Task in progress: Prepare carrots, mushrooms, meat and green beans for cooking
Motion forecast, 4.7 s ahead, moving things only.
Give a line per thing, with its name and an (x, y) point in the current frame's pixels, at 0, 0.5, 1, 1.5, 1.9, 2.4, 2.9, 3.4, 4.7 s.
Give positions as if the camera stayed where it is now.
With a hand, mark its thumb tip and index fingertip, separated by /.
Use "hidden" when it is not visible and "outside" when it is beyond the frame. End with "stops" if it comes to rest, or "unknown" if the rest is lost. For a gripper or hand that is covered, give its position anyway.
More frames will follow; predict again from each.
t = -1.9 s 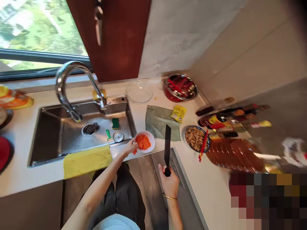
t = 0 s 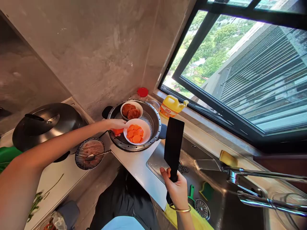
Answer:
black cleaver: (174, 150) (170, 148) (159, 133) (164, 139) (157, 137) (142, 135) (142, 136) (144, 137) (136, 125)
carrot chunk: (118, 131) (113, 120) (125, 129) (133, 139) (132, 137) (130, 132) (131, 132) (134, 136) (127, 129)
left hand: (128, 130)/(129, 129) (119, 116)/(121, 110) (129, 126)/(129, 125) (128, 132)/(134, 134) (134, 139)/(133, 131) (133, 136)/(129, 127) (132, 135)/(128, 127) (137, 139)/(131, 128) (127, 132)/(125, 125)
right hand: (161, 168)/(169, 178) (159, 167)/(167, 175) (153, 155)/(155, 163) (156, 161)/(157, 171) (159, 163)/(160, 174) (149, 160)/(150, 171) (148, 160)/(149, 173) (151, 165)/(153, 179) (142, 145)/(145, 158)

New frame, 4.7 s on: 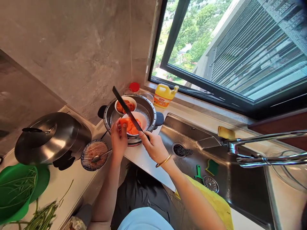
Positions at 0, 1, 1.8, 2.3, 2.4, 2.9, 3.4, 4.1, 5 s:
left hand: (124, 124)/(121, 118) (127, 124)/(122, 118) (131, 125)/(130, 120) (125, 123)/(125, 119) (126, 123)/(125, 118) (128, 122)/(125, 119) (128, 123)/(123, 120) (130, 123)/(126, 121) (133, 124)/(129, 120)
right hand: (139, 131)/(145, 143) (137, 135)/(141, 146) (136, 130)/(138, 139) (139, 129)/(143, 141) (138, 131)/(142, 142) (137, 135)/(140, 145) (137, 136)/(140, 145) (138, 131)/(142, 142) (138, 128)/(143, 140)

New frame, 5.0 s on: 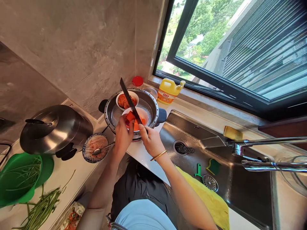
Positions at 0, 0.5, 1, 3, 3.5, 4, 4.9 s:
black cleaver: (133, 107) (134, 106) (127, 114) (134, 104) (135, 106) (132, 108) (133, 110)
left hand: (133, 120)/(129, 115) (124, 116)/(126, 116) (119, 109)/(121, 113) (135, 115)/(131, 118) (120, 113)/(124, 115) (126, 114)/(127, 114) (127, 111)/(131, 118)
right hand: (139, 125)/(143, 137) (141, 125)/(143, 137) (136, 134)/(139, 141) (141, 125)/(143, 137) (142, 125)/(145, 136) (140, 131)/(143, 141) (140, 133)/(143, 144)

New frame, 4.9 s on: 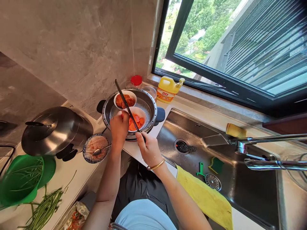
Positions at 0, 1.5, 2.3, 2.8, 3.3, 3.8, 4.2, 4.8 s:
black cleaver: (129, 110) (125, 109) (129, 107) (125, 112) (128, 132) (174, 166) (218, 207) outside
carrot chunk: (127, 116) (123, 114) (124, 114) (94, 119) (135, 112) (132, 151) (209, 197) hidden
left hand: (124, 110)/(128, 118) (122, 112)/(123, 112) (123, 112)/(124, 112) (89, 120)/(96, 117) (139, 102)/(140, 110) (124, 138)/(140, 143) (213, 198)/(207, 187) outside
right hand: (136, 133)/(140, 143) (136, 130)/(140, 140) (137, 128)/(139, 140) (136, 132)/(142, 137) (130, 140)/(143, 138) (186, 193)/(190, 198) outside outside

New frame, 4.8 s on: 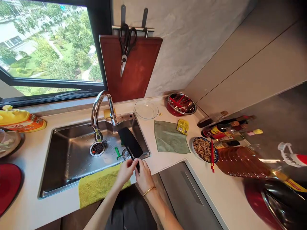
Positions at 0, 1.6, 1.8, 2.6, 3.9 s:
black cleaver: (131, 146) (142, 139) (142, 138) (134, 138) (193, 224)
black-handled kitchen scissors: (126, 48) (169, 119) (169, 120) (167, 122) (167, 122)
reddish wooden cutting board: (130, 69) (130, 69) (130, 69) (132, 66) outside
left hand: (138, 159)/(134, 168) (146, 139)/(144, 147) (147, 138)/(145, 146) (140, 141)/(141, 148) outside
right hand: (138, 168)/(135, 160) (168, 117)/(170, 125) unknown

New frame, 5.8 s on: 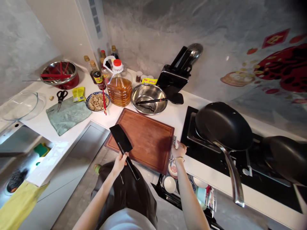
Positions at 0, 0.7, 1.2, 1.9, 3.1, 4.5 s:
black cleaver: (124, 147) (133, 134) (144, 136) (140, 141) (139, 140) (137, 137)
left hand: (128, 152)/(127, 156) (135, 141)/(133, 143) (136, 137)/(136, 131) (134, 136)/(134, 133) (132, 137)/(131, 132) (131, 136)/(132, 136)

